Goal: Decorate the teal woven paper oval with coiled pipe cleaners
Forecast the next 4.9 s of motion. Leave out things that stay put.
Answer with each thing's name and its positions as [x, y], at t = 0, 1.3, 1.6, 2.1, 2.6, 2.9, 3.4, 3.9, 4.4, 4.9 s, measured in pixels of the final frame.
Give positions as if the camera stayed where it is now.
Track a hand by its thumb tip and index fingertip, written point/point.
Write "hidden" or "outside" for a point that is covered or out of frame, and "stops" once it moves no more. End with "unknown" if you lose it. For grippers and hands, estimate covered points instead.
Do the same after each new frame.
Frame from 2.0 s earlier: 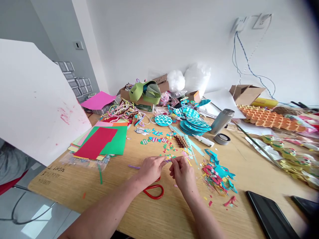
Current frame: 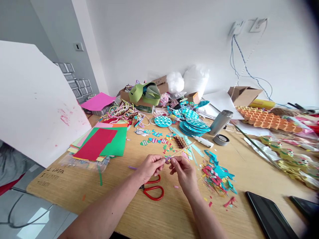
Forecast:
thin purple craft strip: [167, 160] [168, 161] [168, 162] [165, 169] [165, 166] [164, 167] [164, 166] [164, 167] [165, 167] [163, 170]

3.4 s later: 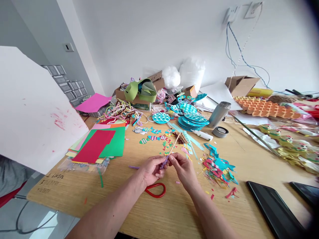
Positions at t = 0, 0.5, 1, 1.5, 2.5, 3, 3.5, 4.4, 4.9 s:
thin wooden stick: [171, 151] [172, 151] [173, 152] [173, 153] [174, 152] [174, 155] [180, 155] [174, 176] [171, 190]
thin purple craft strip: [164, 163] [164, 164] [164, 164] [163, 167] [164, 166] [166, 168] [165, 168] [157, 160] [161, 164]
left hand: [167, 158]/[167, 161] [167, 161]/[167, 162] [168, 159]/[168, 163] [169, 161]/[167, 164] [171, 158]/[166, 165] [168, 156]/[171, 165] [171, 163]/[170, 166] [162, 155]/[163, 156] [166, 158]/[167, 159]

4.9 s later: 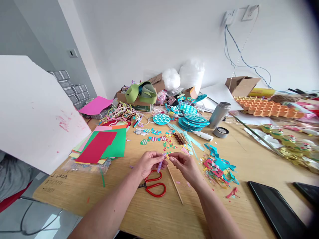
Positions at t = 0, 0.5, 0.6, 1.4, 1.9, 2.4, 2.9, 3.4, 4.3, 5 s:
thin purple craft strip: [161, 163] [163, 172] [162, 172] [165, 174] [166, 163] [160, 155] [160, 156] [160, 157] [157, 155] [162, 156]
left hand: [165, 158]/[167, 159] [171, 164]/[172, 169] [172, 165]/[172, 170] [172, 164]/[173, 169] [169, 160]/[170, 163] [163, 152]/[160, 154] [165, 153]/[162, 155] [159, 149]/[160, 152] [158, 149]/[158, 150] [163, 155]/[165, 157]
right hand: [170, 157]/[169, 159] [169, 159]/[170, 164] [169, 159]/[171, 165] [169, 157]/[170, 165] [175, 152]/[173, 159] [163, 159]/[162, 163] [163, 160]/[162, 164] [162, 161]/[161, 164] [161, 162]/[160, 167] [171, 154]/[167, 156]

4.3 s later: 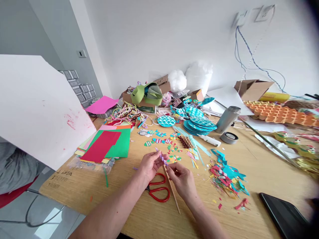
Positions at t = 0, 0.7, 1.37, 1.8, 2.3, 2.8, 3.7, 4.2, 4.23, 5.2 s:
thin purple craft strip: [162, 158] [167, 159] [171, 173] [167, 175] [167, 169] [164, 160] [165, 161] [165, 176] stops
left hand: [163, 152]/[163, 153] [168, 159]/[170, 160] [177, 167]/[176, 167] [177, 166]/[176, 167] [172, 162]/[169, 161] [166, 155]/[165, 152] [167, 155]/[168, 155] [174, 167]/[175, 170] stops
right hand: [166, 166]/[165, 171] [177, 158]/[172, 160] [177, 160]/[176, 162] [174, 161]/[174, 166] [177, 159]/[174, 163] [166, 165]/[165, 170] [164, 168]/[166, 175] [175, 164]/[172, 164] [175, 164]/[173, 164] [172, 161]/[175, 169]

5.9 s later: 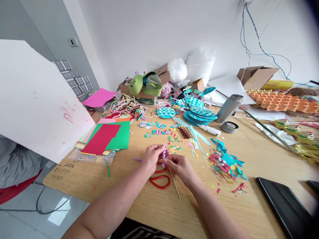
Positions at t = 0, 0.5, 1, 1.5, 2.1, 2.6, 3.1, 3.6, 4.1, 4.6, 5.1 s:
thin purple craft strip: [164, 156] [181, 144] [180, 147] [181, 146] [179, 150] [180, 151] [179, 150] [183, 142] [198, 133] [195, 133] [193, 132]
left hand: [167, 145]/[167, 148] [177, 154]/[175, 153] [176, 155]/[176, 154] [177, 156]/[175, 150] [175, 156]/[174, 156] [177, 158]/[175, 157] [177, 155]/[175, 157] [174, 151]/[173, 151] [172, 149]/[172, 151] [172, 149]/[172, 152] [157, 134]/[158, 136]
right hand: [163, 159]/[165, 165] [177, 149]/[177, 153] [175, 150]/[174, 156] [178, 148]/[177, 155] [186, 144]/[183, 150] [187, 144]/[185, 151] [182, 145]/[180, 150] [184, 142]/[183, 148] [197, 130]/[199, 134] stops

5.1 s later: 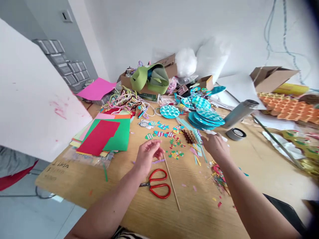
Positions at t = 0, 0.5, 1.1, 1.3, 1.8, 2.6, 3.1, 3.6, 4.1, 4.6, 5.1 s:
thin purple craft strip: [155, 162] [144, 167] [152, 173] [157, 175] [161, 175] [174, 181] [171, 179] [174, 178] [176, 181] [177, 196] [186, 176]
left hand: [162, 143]/[162, 143] [136, 141]/[138, 137] [145, 163]/[146, 163] [142, 164]/[146, 163] [140, 167]/[145, 166] [154, 178]/[157, 169] [158, 181]/[155, 167] [153, 176]/[152, 169] [157, 181]/[156, 172] [158, 182]/[159, 168] [158, 177]/[159, 165]
right hand: [202, 137]/[203, 140] [160, 163]/[158, 164] [168, 169]/[167, 172] [174, 170]/[173, 173] [179, 171]/[175, 165] [189, 169]/[185, 167] [191, 169]/[188, 165] [190, 170]/[185, 165] [193, 167]/[187, 167] [192, 168]/[189, 161] [185, 171]/[182, 172]

